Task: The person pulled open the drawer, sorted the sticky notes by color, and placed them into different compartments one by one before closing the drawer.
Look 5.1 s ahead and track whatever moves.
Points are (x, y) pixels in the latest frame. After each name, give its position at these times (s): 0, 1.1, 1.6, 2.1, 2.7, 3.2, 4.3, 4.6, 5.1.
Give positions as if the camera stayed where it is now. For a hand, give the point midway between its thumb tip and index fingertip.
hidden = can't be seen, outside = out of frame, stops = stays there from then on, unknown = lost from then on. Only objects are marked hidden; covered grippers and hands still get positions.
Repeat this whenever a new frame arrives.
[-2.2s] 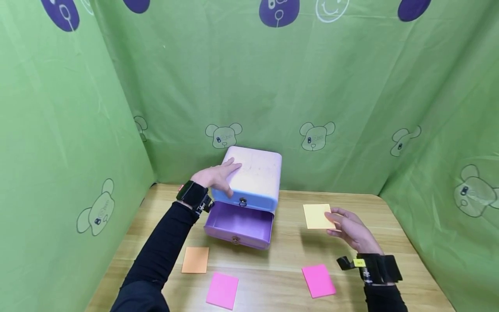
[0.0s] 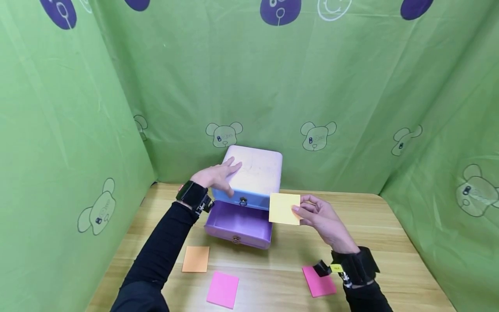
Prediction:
orange sticky note pad: (285, 209) (268, 208) (261, 211) (256, 214) (248, 221) (243, 222) stops
right hand: (306, 206) (290, 209) (283, 212) (278, 215) (270, 222) (266, 224) stops

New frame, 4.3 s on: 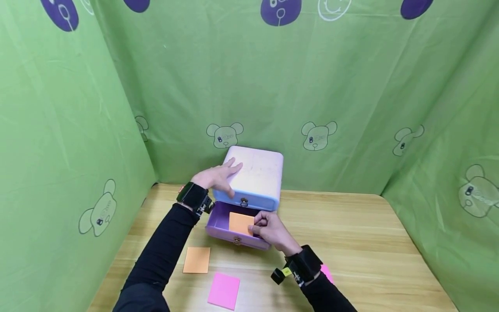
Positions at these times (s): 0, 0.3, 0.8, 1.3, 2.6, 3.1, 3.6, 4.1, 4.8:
right hand: (264, 226) (264, 226) (263, 226) (261, 229) (257, 228) (257, 228) (261, 223) (265, 215) (276, 188)

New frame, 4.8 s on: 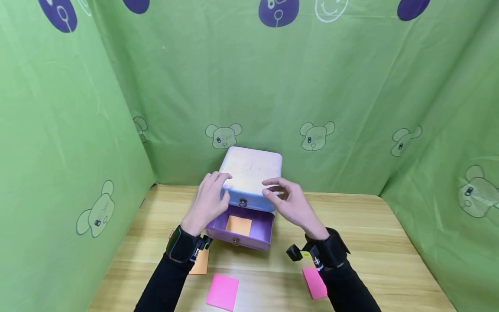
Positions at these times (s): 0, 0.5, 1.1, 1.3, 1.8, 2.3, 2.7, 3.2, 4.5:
left hand: (240, 184) (228, 201) (218, 220) (217, 226) (216, 236) (211, 253) (208, 260) (207, 261) (204, 259)

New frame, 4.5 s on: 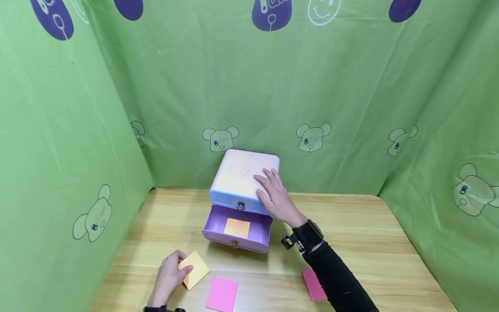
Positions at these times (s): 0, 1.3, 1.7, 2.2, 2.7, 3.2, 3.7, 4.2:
orange sticky note pad: (193, 270) (181, 259) (180, 249) (182, 244) (186, 237) (189, 230) (196, 221) (205, 217)
left hand: (202, 262) (187, 254) (185, 247) (188, 242) (191, 236) (194, 230) (201, 222) (211, 218)

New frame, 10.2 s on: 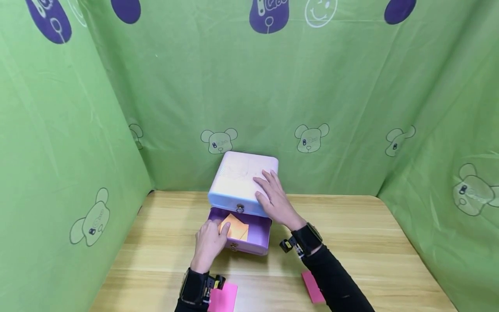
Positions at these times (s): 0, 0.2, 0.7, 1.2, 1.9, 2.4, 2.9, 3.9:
left hand: (237, 221) (238, 224) (238, 221) (240, 220) (236, 233) (246, 248) (249, 247) (252, 244)

